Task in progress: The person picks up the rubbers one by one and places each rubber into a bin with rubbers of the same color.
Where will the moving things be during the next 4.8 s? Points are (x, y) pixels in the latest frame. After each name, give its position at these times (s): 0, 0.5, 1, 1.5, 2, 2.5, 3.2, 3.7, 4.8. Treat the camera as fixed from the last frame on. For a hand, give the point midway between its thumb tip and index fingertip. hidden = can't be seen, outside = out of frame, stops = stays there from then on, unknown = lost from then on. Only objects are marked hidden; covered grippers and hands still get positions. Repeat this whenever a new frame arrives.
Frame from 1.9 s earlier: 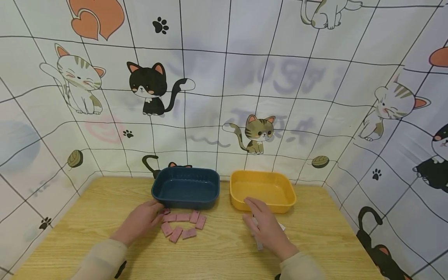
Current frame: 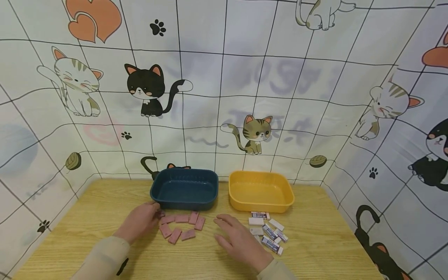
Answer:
pink eraser: (160, 215) (160, 210) (166, 199) (167, 196) (168, 193) hidden hidden hidden (163, 200)
left hand: (161, 217) (160, 212) (167, 198) (169, 196) (170, 193) (168, 192) (174, 201) (187, 208) (208, 218)
right hand: (217, 228) (218, 226) (222, 221) stops

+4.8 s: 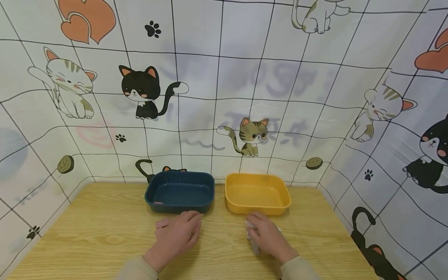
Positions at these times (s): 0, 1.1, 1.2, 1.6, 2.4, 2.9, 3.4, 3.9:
white eraser: (250, 224) (251, 224) (250, 224) (250, 225) (250, 225) (251, 226) (248, 219) (242, 203)
left hand: (204, 222) (214, 235) (214, 235) (212, 235) (210, 235) (212, 235) (215, 236) (216, 236)
right hand: (249, 223) (258, 228) (258, 228) (257, 226) (260, 229) (259, 229) (253, 219) (247, 205)

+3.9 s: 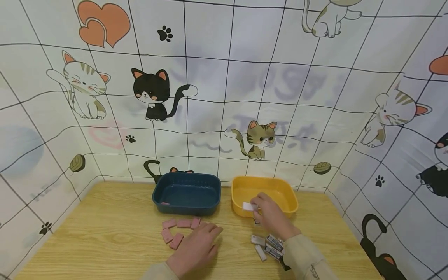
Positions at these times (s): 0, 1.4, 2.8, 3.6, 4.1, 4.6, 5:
left hand: (222, 238) (225, 236) (202, 229) (181, 228) (176, 224) stops
right hand: (254, 208) (252, 204) (250, 213) (238, 226) (232, 231) (228, 234) (226, 235)

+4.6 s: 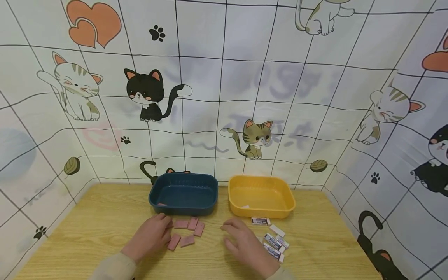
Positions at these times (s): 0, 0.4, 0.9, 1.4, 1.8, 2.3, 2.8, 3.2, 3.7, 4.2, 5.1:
left hand: (172, 229) (171, 228) (171, 226) (165, 221) (161, 217) (171, 210) (184, 204) (190, 202) (191, 202) (189, 200) (190, 207)

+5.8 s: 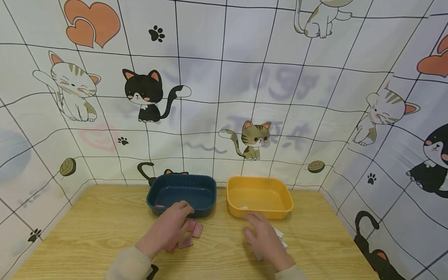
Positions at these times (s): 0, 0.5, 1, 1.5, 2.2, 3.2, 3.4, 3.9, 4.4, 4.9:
white eraser with printed sleeve: (259, 222) (259, 222) (254, 222) (252, 222) (253, 221) (253, 220) (252, 215) (254, 206) (255, 202) hidden
left hand: (194, 217) (196, 219) (197, 221) (198, 222) (199, 224) (205, 230) (208, 231) (218, 231) stops
right hand: (246, 223) (255, 224) (254, 226) (252, 229) (252, 228) (250, 229) (250, 224) (250, 214) (247, 207) (247, 207)

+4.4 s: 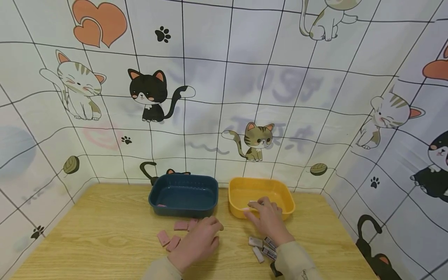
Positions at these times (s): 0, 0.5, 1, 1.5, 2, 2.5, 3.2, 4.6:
left hand: (223, 234) (222, 234) (218, 233) (209, 230) (197, 232) (189, 233) (187, 244) (187, 241)
right hand: (249, 209) (248, 208) (252, 208) (255, 211) (250, 215) (245, 220) (235, 230) (222, 240)

